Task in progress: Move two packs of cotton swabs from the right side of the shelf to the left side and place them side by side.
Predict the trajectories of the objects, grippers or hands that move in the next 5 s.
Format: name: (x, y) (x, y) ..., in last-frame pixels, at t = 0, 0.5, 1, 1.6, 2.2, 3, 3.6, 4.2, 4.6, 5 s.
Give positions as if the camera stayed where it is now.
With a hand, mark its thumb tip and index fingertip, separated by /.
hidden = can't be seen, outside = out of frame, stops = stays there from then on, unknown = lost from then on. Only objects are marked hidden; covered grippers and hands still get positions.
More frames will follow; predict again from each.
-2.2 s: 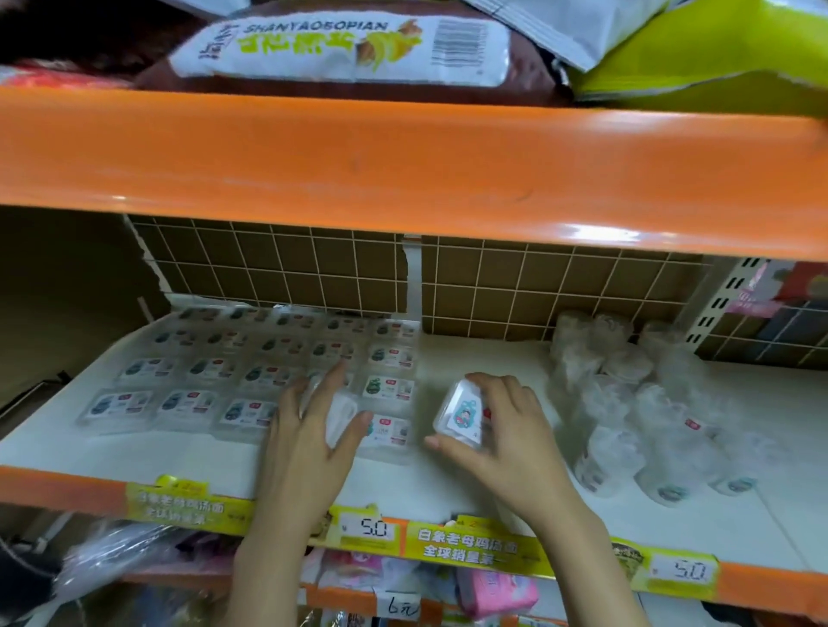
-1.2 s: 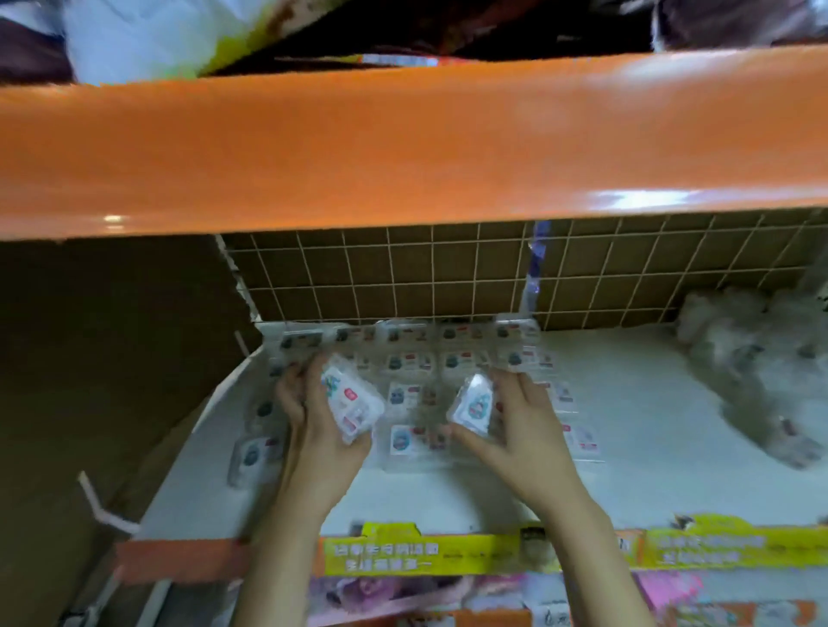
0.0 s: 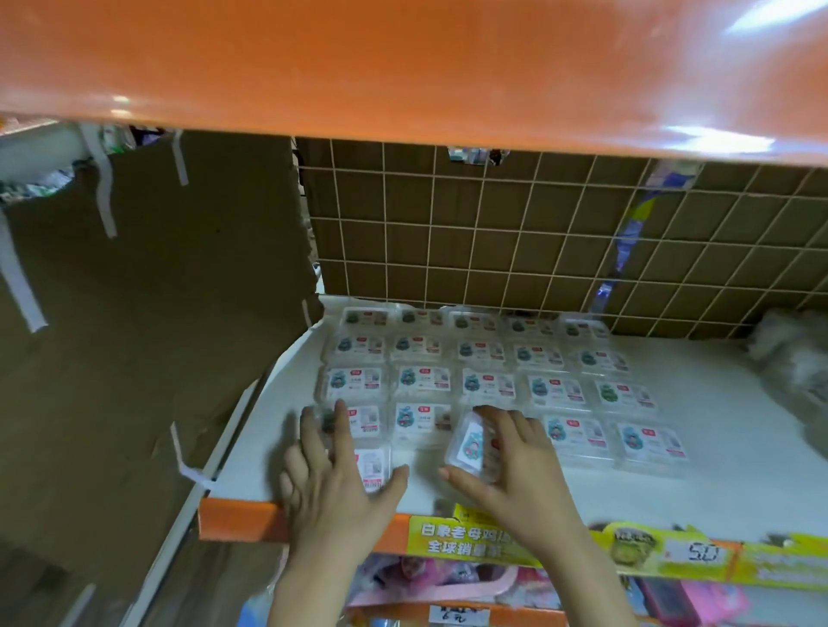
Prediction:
clear cotton swab box: (474, 446) (475, 451) (448, 450) (416, 471) (432, 473) (432, 473) (432, 473) hidden hidden hidden
left hand: (406, 470)/(345, 419) (405, 445)/(332, 392) (355, 407)/(336, 388) (320, 413)/(324, 416) (392, 407)/(378, 385) outside/(774, 444) outside/(772, 437) outside outside outside
right hand: (442, 467)/(470, 411) (444, 472)/(470, 414) (418, 476)/(444, 408) (387, 497)/(406, 416) (551, 462)/(555, 429) outside outside outside outside outside

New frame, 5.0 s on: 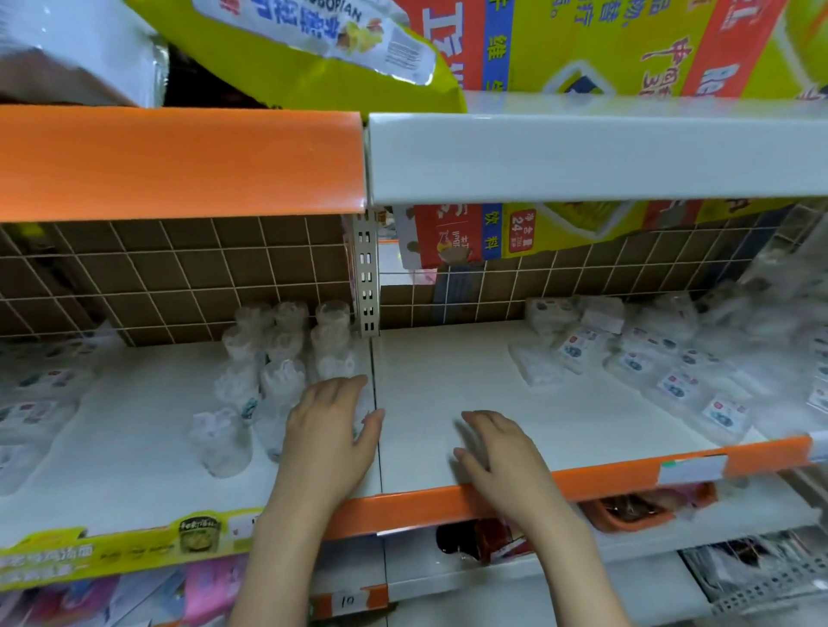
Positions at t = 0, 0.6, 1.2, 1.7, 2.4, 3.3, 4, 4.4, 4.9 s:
clear cotton swab box: hidden (599, 321) (599, 321) (599, 321) (602, 317) (638, 361) (567, 363) (498, 364) (495, 398)
clear cotton swab box: hidden (651, 343) (651, 343) (651, 343) (651, 343) (647, 346) (615, 342) (545, 360) (535, 380)
left hand: (377, 412)/(365, 385) (551, 416)/(531, 404) (634, 406)/(597, 399) (621, 381)/(594, 368) (641, 322)/(589, 301) (676, 356)/(619, 348) (588, 353)/(548, 348) (502, 346)/(486, 374) (495, 362)/(466, 377)
right hand: (455, 441)/(459, 402) (612, 431)/(602, 406) (693, 409)/(669, 388) (715, 393)/(696, 373) (754, 361)/(733, 343) (656, 356)/(643, 324) (621, 350)/(616, 315) (545, 369)/(539, 339) (538, 391)/(530, 358)

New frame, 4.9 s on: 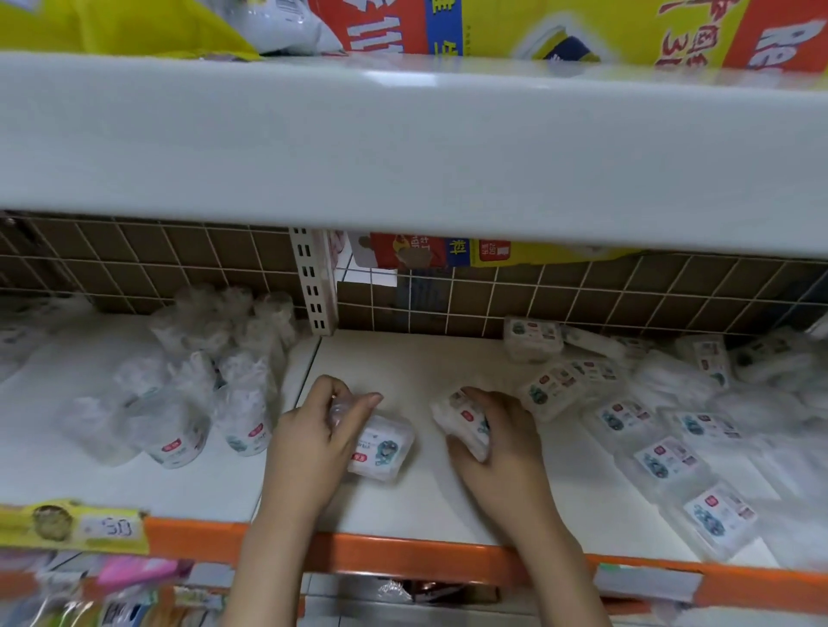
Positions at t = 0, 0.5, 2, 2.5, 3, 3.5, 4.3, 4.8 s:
clear cotton swab box: (375, 443) (317, 405) (50, 340) outside outside outside outside outside
clear cotton swab box: (463, 421) (408, 410) (117, 325) outside outside outside outside outside
left hand: (372, 402)/(351, 410) (310, 411)/(296, 380) (19, 367)/outside outside outside outside outside outside
right hand: (455, 439)/(461, 394) (400, 434)/(406, 380) (109, 348)/(109, 311) outside outside outside outside outside

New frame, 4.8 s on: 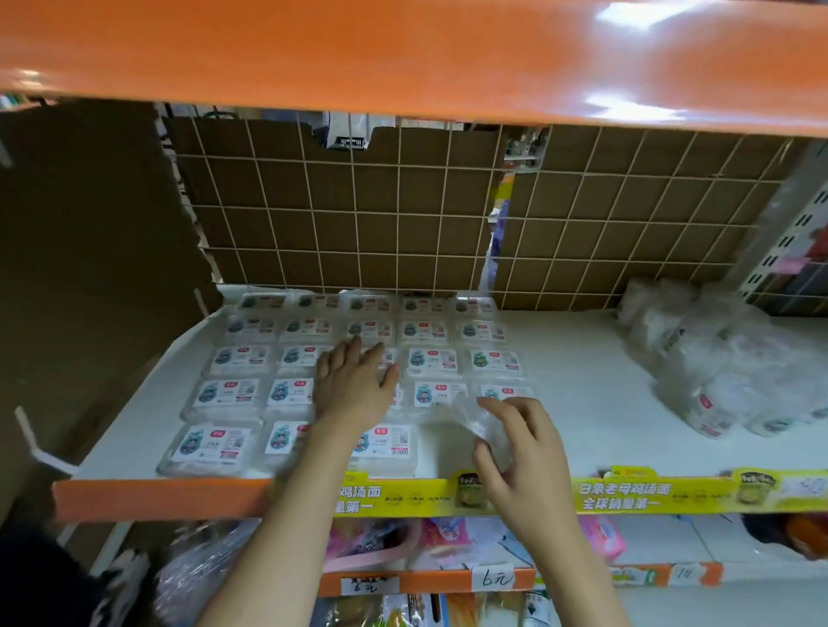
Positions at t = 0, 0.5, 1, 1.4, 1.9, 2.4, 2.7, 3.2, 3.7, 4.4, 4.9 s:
clear cotton swab box: (484, 428) (440, 440) (438, 443) (455, 441) hidden hidden hidden hidden hidden hidden hidden
left hand: (393, 361)/(379, 336) (393, 360)/(378, 334) (391, 361)/(380, 340) (423, 355)/(421, 356) (684, 357)/(666, 348) (806, 376)/(751, 358) (809, 372)/(766, 375) outside/(826, 359) outside outside outside
right hand: (483, 437)/(478, 399) (428, 452)/(427, 432) (444, 449)/(439, 396) (530, 417)/(527, 388) (804, 375)/(779, 352) outside outside/(819, 374) outside outside outside outside

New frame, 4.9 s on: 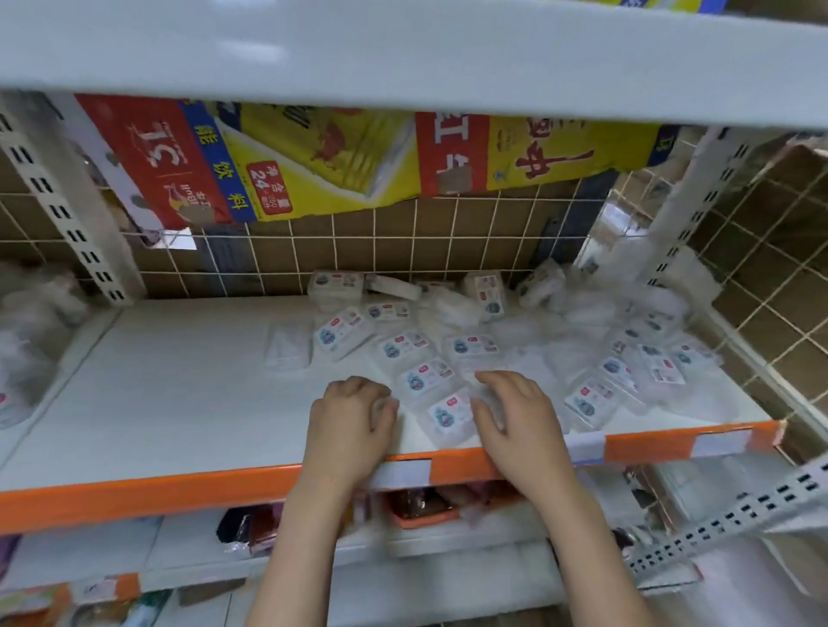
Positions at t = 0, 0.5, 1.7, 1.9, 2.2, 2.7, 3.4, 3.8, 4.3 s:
clear cotton swab box: (455, 308) (455, 308) (461, 312) (468, 305) (489, 318) (499, 322) (403, 341) (247, 344) (236, 343)
clear cotton swab box: (542, 283) (542, 283) (542, 283) (542, 283) (537, 289) (530, 299) (504, 319) (380, 329) (366, 337)
left hand: (393, 400)/(386, 404) (407, 390)/(391, 390) (461, 317)/(452, 307) (461, 309)/(450, 294) (492, 334)/(474, 315) (514, 329)/(478, 315) (418, 353)/(415, 336) (279, 341)/(247, 313) (275, 362)/(226, 303)
right hand: (476, 400)/(475, 379) (505, 396)/(500, 377) (593, 336)/(584, 316) (563, 312)/(558, 298) (532, 295)/(519, 259) (543, 294)/(526, 275) (492, 339)/(506, 287) (363, 355)/(382, 298) (358, 369)/(371, 308)

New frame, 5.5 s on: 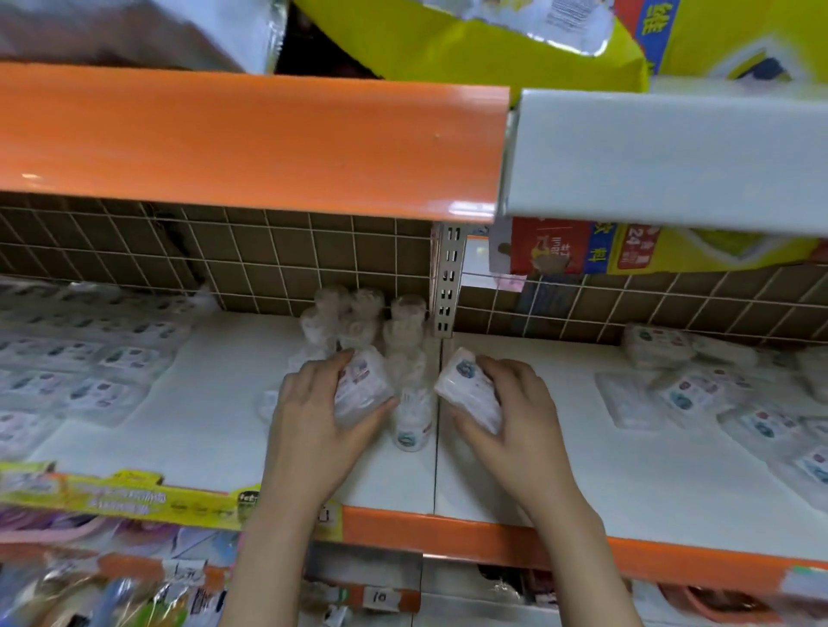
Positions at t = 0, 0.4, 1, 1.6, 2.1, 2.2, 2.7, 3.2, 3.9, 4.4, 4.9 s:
clear cotton swab box: (362, 384) (329, 384) (78, 368) outside outside outside outside outside outside outside outside
clear cotton swab box: (470, 389) (432, 383) (89, 375) (52, 400) outside outside outside outside outside stops
left hand: (393, 401)/(357, 352) (354, 396)/(331, 353) (88, 378)/(94, 345) (30, 391)/(5, 351) outside outside outside outside outside outside outside
right hand: (457, 406)/(470, 360) (428, 401)/(443, 351) (164, 396)/(199, 348) (116, 424)/(160, 379) (17, 441)/(61, 396) (11, 437)/(58, 397) (28, 414)/(60, 401) (6, 396)/(95, 367) (25, 390)/(91, 382) (20, 397)/(104, 367) (22, 337)/(64, 312)

